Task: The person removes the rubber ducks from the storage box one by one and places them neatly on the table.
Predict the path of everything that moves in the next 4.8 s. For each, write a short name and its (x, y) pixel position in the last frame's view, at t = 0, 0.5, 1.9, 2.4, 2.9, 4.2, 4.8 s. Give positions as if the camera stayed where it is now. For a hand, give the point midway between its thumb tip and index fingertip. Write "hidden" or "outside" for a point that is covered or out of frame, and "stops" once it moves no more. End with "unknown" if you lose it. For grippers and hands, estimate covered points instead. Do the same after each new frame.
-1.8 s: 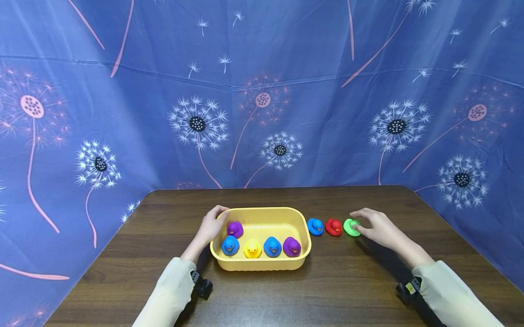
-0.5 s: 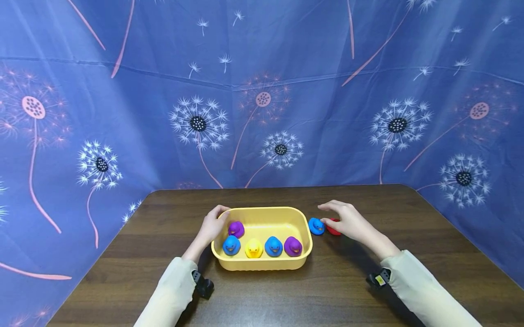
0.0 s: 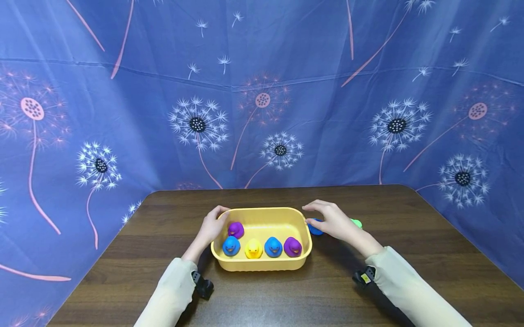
right hand: (310, 216) (296, 217) (262, 225) (252, 228) (242, 228) (235, 232) (236, 231)

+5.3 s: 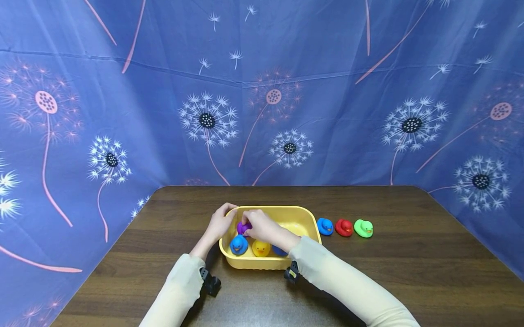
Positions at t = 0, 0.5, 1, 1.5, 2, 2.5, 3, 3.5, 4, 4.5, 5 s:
purple rubber duck: (245, 228) (248, 228) (249, 230) (249, 230) (249, 231) (254, 225) (258, 223) (268, 221) (279, 217) (293, 216) (301, 218)
right hand: (247, 231) (251, 231) (252, 231) (251, 233) (252, 233) (254, 227) (259, 223) (267, 221) (280, 219) (293, 215) (304, 219)

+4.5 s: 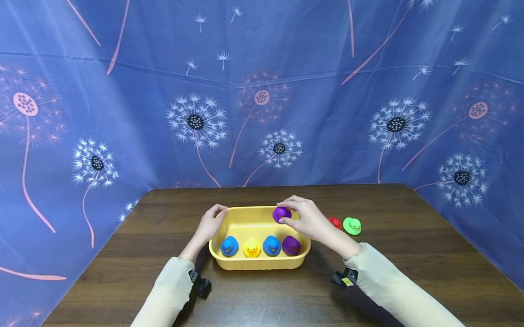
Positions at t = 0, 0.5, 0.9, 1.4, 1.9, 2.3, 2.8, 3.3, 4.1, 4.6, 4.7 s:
purple rubber duck: (282, 215) (290, 217) (298, 219) (306, 220) (316, 220) (327, 220) (342, 220) (354, 218) (364, 218) (370, 221) (370, 222)
right hand: (282, 215) (293, 218) (302, 221) (311, 221) (322, 222) (334, 222) (349, 221) (361, 218) (373, 219) (379, 221) (379, 222)

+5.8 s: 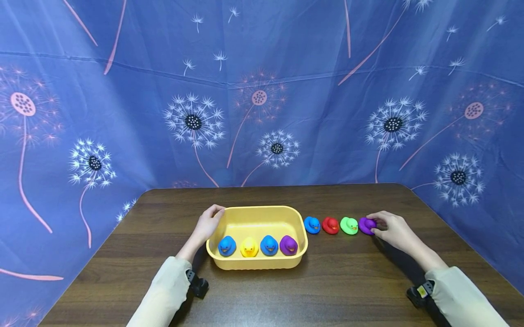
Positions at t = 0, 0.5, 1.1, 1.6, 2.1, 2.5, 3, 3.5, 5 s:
right hand: (377, 226) (376, 224) (371, 218) (360, 218) (348, 219) (336, 221) (321, 223) (306, 229) (291, 248)

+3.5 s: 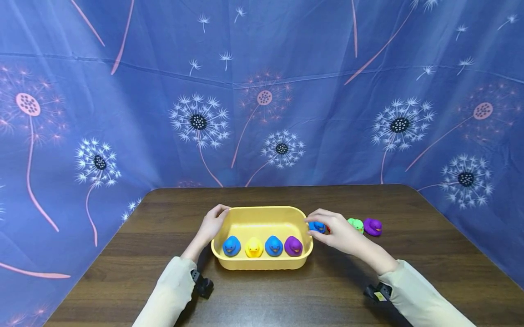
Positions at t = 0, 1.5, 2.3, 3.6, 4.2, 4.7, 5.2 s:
purple rubber duck: (293, 246) (293, 247) (292, 246) (299, 228) (310, 228) (319, 232) (323, 238)
right hand: (312, 231) (296, 250) (298, 251) (301, 232) (314, 233) (324, 233) (329, 241)

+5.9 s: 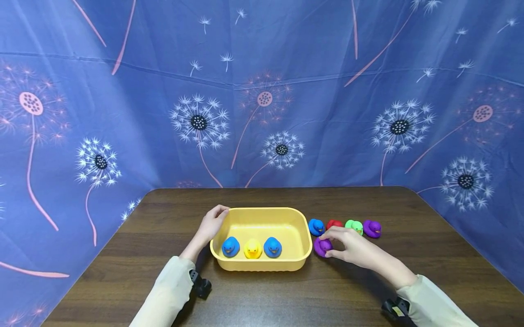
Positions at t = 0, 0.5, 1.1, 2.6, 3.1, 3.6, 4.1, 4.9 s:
right hand: (329, 250) (329, 253) (328, 251) (292, 240) (279, 243) (273, 247) stops

